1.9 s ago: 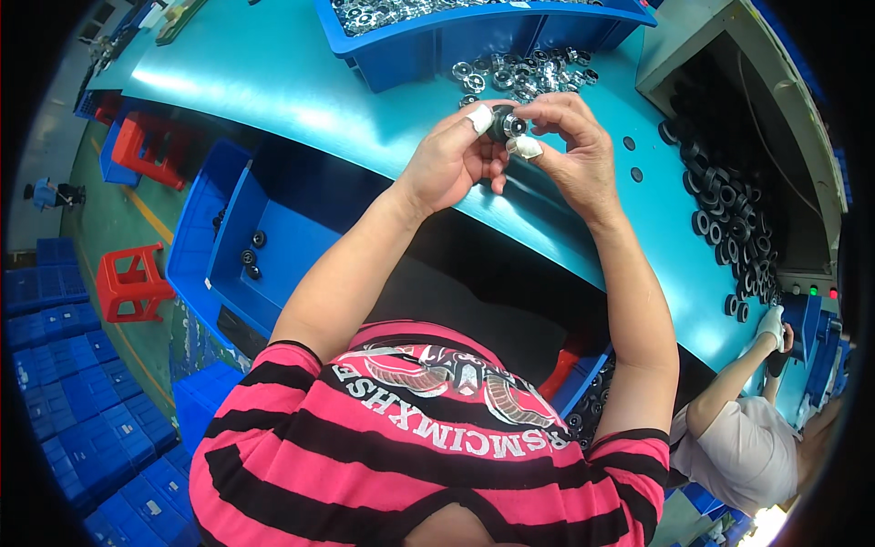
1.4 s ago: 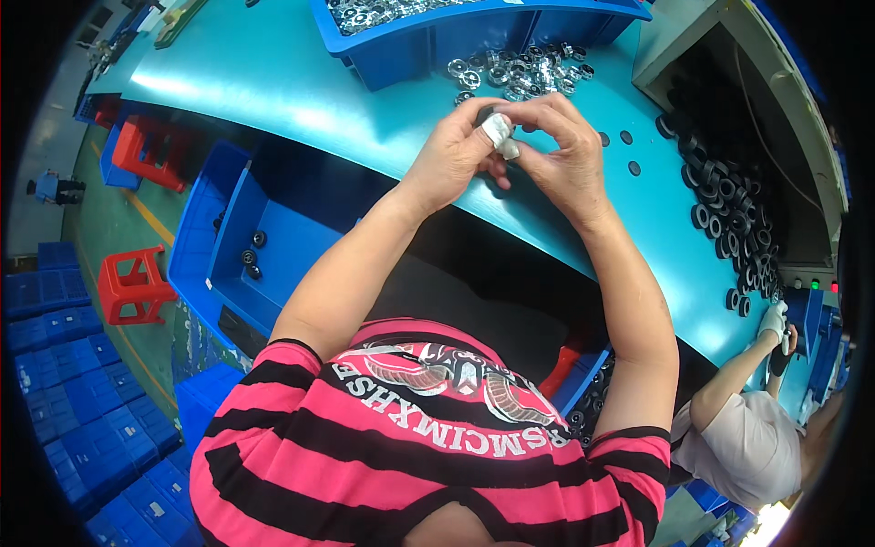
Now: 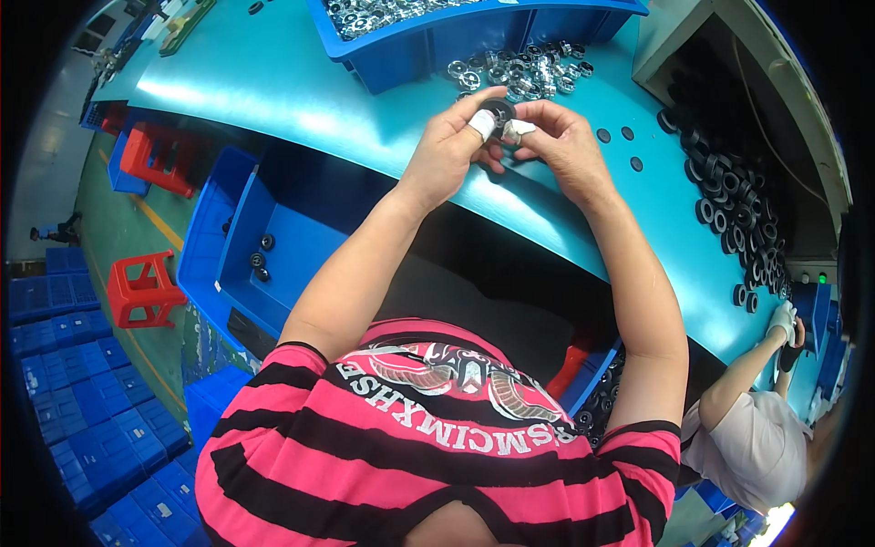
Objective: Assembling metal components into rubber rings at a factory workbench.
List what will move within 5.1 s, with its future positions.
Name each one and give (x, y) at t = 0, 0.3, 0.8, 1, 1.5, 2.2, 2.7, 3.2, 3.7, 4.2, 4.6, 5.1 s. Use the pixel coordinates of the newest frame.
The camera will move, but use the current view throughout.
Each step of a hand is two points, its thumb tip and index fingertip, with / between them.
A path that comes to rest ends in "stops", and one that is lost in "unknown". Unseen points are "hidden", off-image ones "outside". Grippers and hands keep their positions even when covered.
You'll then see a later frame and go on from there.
black rubber ring: (496, 116) (499, 123) (499, 128) (503, 131) (501, 127) (500, 126) (496, 129) (498, 135) (502, 134) (505, 140) (500, 144) (511, 138)
chrome wheel hub: (500, 126) (500, 132) (500, 134) (503, 135) (503, 127) (502, 126) (497, 129) (498, 135) (502, 134) (509, 140) (502, 146) (512, 138)
left hand: (492, 119)/(507, 100) (495, 122)/(500, 109) (493, 126)/(503, 114) (496, 122)/(506, 110) (512, 152)/(511, 108) (514, 151)/(512, 110) (518, 157)/(502, 115) (512, 160)/(501, 121) (508, 156)/(507, 118) (514, 166)/(518, 129) (490, 136)/(513, 128) (521, 164)/(525, 125)
right hand: (513, 132)/(506, 117) (506, 136)/(505, 126) (504, 136)/(497, 126) (507, 137)/(501, 128) (523, 117)/(506, 120) (525, 134)/(506, 120) (531, 116)/(516, 108) (534, 113)/(521, 107) (520, 136)/(511, 104) (521, 147)/(505, 104) (511, 151)/(499, 107) (523, 133)/(507, 103)

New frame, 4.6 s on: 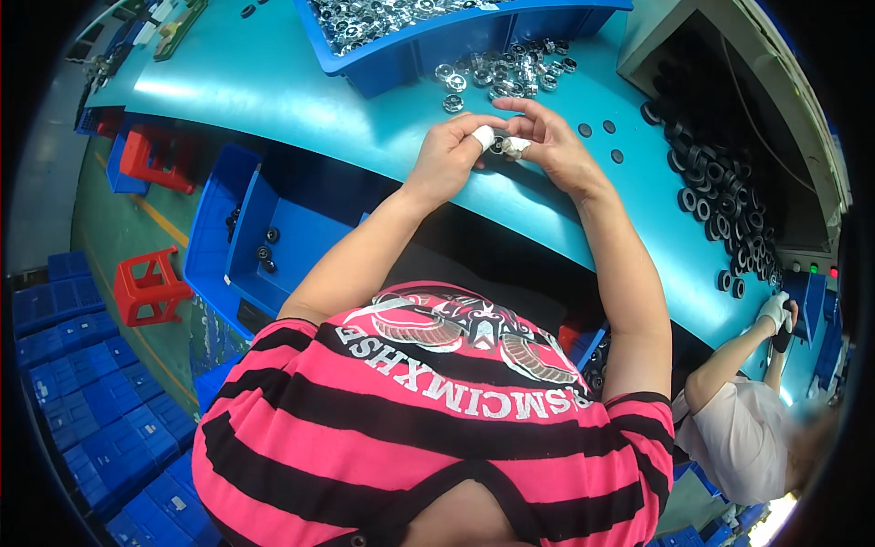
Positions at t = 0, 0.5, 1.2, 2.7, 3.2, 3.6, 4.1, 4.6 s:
black rubber ring: (496, 144) (506, 139) (314, 235) hidden hidden hidden hidden hidden
chrome wheel hub: (498, 145) (507, 139) (315, 235) hidden hidden hidden hidden hidden
black rubber ring: hidden hidden hidden (640, 138) (549, 119) (556, 112) (572, 110) (559, 128)
left hand: (487, 136)/(508, 128) (515, 163)/(518, 127) (311, 243)/(307, 213) (611, 263)/(620, 262) (608, 255)/(619, 254) (614, 263)/(624, 256) (613, 275)/(618, 263) (523, 159)/(531, 122)
right hand: (506, 151)/(495, 107) (517, 134)/(502, 104) (641, 131)/(635, 114) (683, 51)/(682, 44) (697, 98)/(698, 78) (694, 102)/(689, 75) (564, 128)/(580, 102) (562, 157)/(563, 108)

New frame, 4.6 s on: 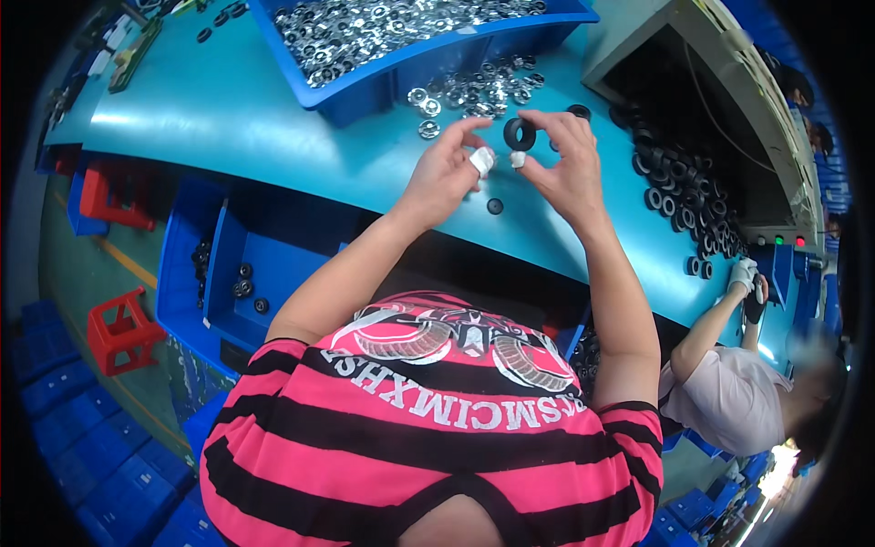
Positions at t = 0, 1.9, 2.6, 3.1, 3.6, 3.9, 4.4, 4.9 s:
black rubber ring: (520, 134) (460, 167) (464, 173) (468, 177) (473, 179) (471, 176) (475, 178) (479, 174)
chrome wheel hub: hidden (499, 169) (472, 179) (468, 181) (471, 183) (473, 181) (477, 177) (481, 174)
left hand: (490, 164)/(494, 131) (435, 151)/(472, 152) (442, 161)/(476, 156) (468, 178)/(476, 160) (475, 180)/(480, 163) (476, 174)/(480, 159) (479, 177)/(486, 161) (482, 199)/(488, 151)
right hand: (523, 159)/(523, 117) (493, 190)/(503, 160) (474, 197)/(481, 174) (482, 196)/(489, 171) (486, 201)/(489, 175) (486, 199)/(486, 171) (488, 198)/(490, 172) (496, 192)/(490, 166)

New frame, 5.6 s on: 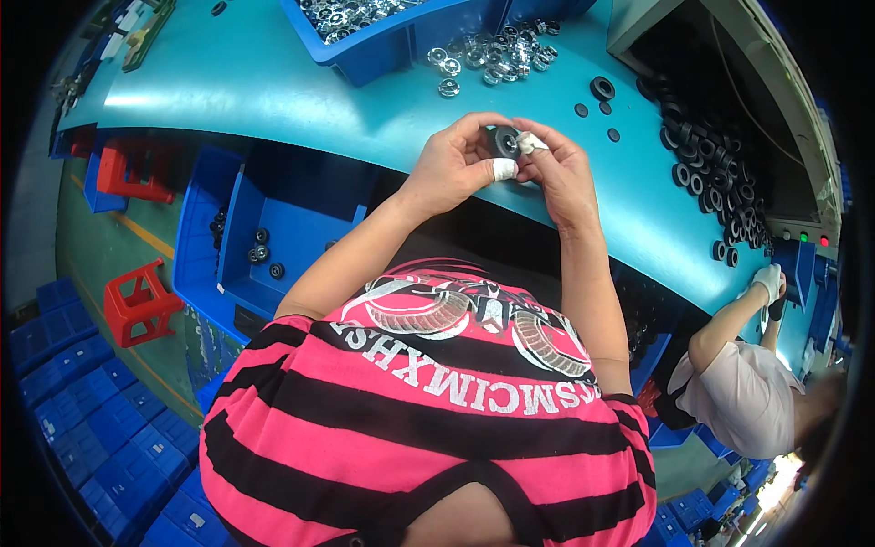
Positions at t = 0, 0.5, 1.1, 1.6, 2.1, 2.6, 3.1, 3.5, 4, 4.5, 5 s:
black rubber ring: (503, 142) (501, 144) (346, 207) hidden hidden hidden hidden hidden hidden hidden hidden
chrome wheel hub: (507, 141) (501, 144) (347, 207) hidden hidden hidden hidden hidden hidden hidden hidden
black rubber ring: (602, 88) (602, 88) (602, 88) (542, 109) (483, 120) (489, 128) (489, 127) (498, 130) (496, 130) (502, 131) (507, 136)
chrome wheel hub: hidden hidden hidden hidden hidden hidden (548, 80) (545, 148) (532, 150) (542, 152) (549, 149)
left hand: (510, 169)/(511, 127) (503, 167)/(505, 128) (348, 225)/(347, 187) (432, 169)/(439, 132) (485, 132)/(493, 101) (495, 151)/(498, 107) (494, 149)/(495, 110) (495, 157)/(505, 113) (493, 156)/(500, 114) (509, 163)/(512, 117) (514, 165)/(517, 120)
right hand: (526, 148)/(513, 127) (526, 156)/(514, 133) (599, 123)/(600, 103) (543, 125)/(549, 91) (510, 130)/(512, 92) (523, 90)/(527, 72) (535, 91)/(551, 74) (534, 159)/(541, 137) (525, 165)/(532, 142) (533, 162)/(540, 140) (539, 167)/(548, 136)

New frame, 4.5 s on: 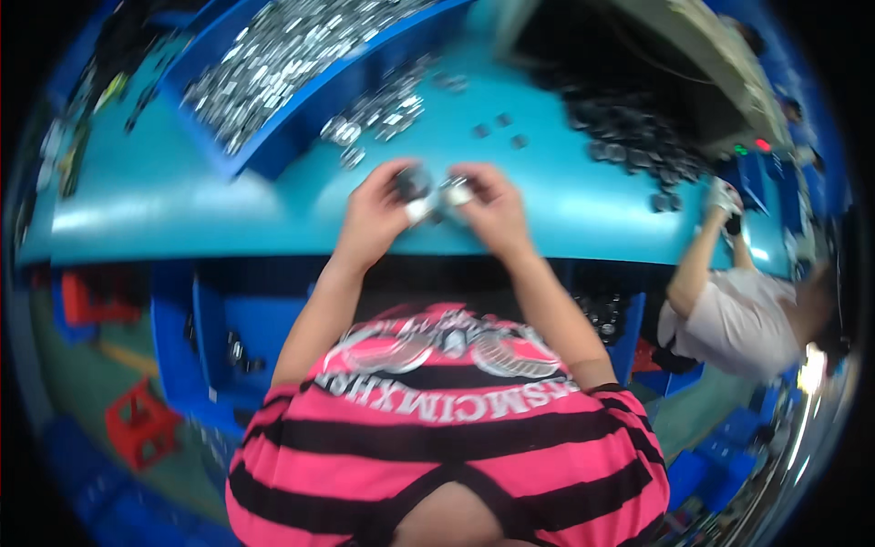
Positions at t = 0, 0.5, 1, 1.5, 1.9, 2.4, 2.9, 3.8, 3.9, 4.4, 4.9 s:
black rubber ring: (410, 183) (416, 187) (414, 199) (422, 211) (416, 206) (417, 207) (423, 213) (411, 209) (411, 212) (414, 209) (415, 196)
chrome wheel hub: (455, 185) (459, 181) (445, 205) (451, 199) (460, 205) (449, 211) (442, 209) (412, 213) (412, 214) (414, 208) (415, 201)
left hand: (426, 209)/(416, 164) (431, 210)/(421, 166) (409, 207)/(423, 177) (418, 212)/(440, 188) (385, 190)/(434, 184) (389, 200)/(429, 190) (396, 208)/(434, 195) (413, 209)/(419, 190) (411, 211)/(421, 194) (418, 212)/(423, 194) (418, 191)/(419, 179)
right hand: (449, 197)/(450, 174) (456, 201)/(455, 169) (447, 224)/(444, 188) (450, 225)/(449, 184) (460, 227)/(460, 190) (451, 231)/(450, 195) (446, 226)/(452, 204) (442, 229)/(445, 204) (440, 229)/(439, 201) (435, 226)/(430, 203) (431, 215)/(425, 189)

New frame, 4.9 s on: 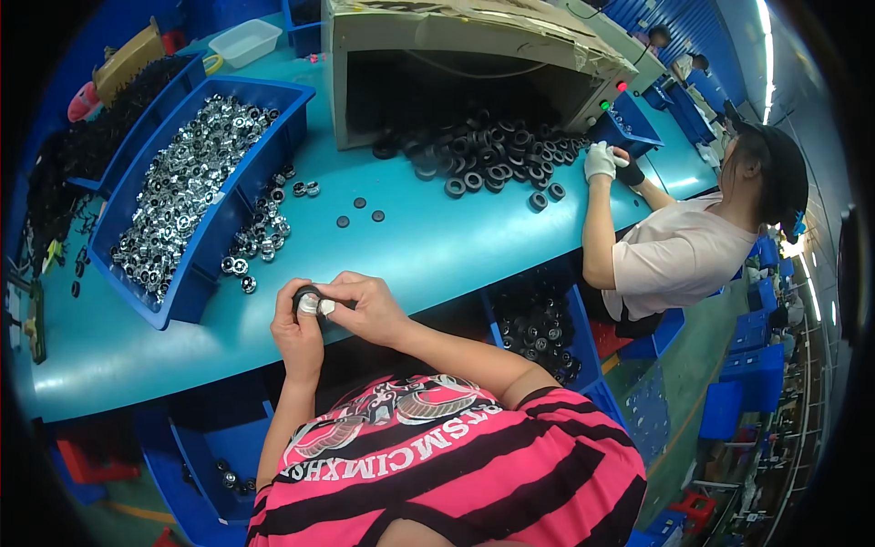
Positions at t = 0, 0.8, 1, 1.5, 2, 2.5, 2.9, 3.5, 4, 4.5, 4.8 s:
chrome wheel hub: (309, 302) (311, 301) (313, 298) (323, 293) (320, 292) (322, 297) (324, 295) (324, 292) (323, 292) (312, 302) (311, 306)
left hand: (309, 294)/(307, 283) (317, 304)/(309, 278) (321, 307)/(304, 276) (324, 307)/(314, 278) (326, 309)/(314, 278) (311, 299)/(321, 284) (309, 295)/(318, 278) (330, 310)/(319, 278) (327, 311)/(316, 279) stops
right hand: (325, 309)/(312, 290) (328, 304)/(317, 287) (328, 300)/(319, 286) (331, 296)/(322, 282) (331, 291)/(321, 287) (331, 299)/(321, 293) (331, 296)/(319, 291) (337, 290)/(323, 265) (338, 293)/(324, 263) (339, 285)/(326, 271) (339, 285)/(328, 274)

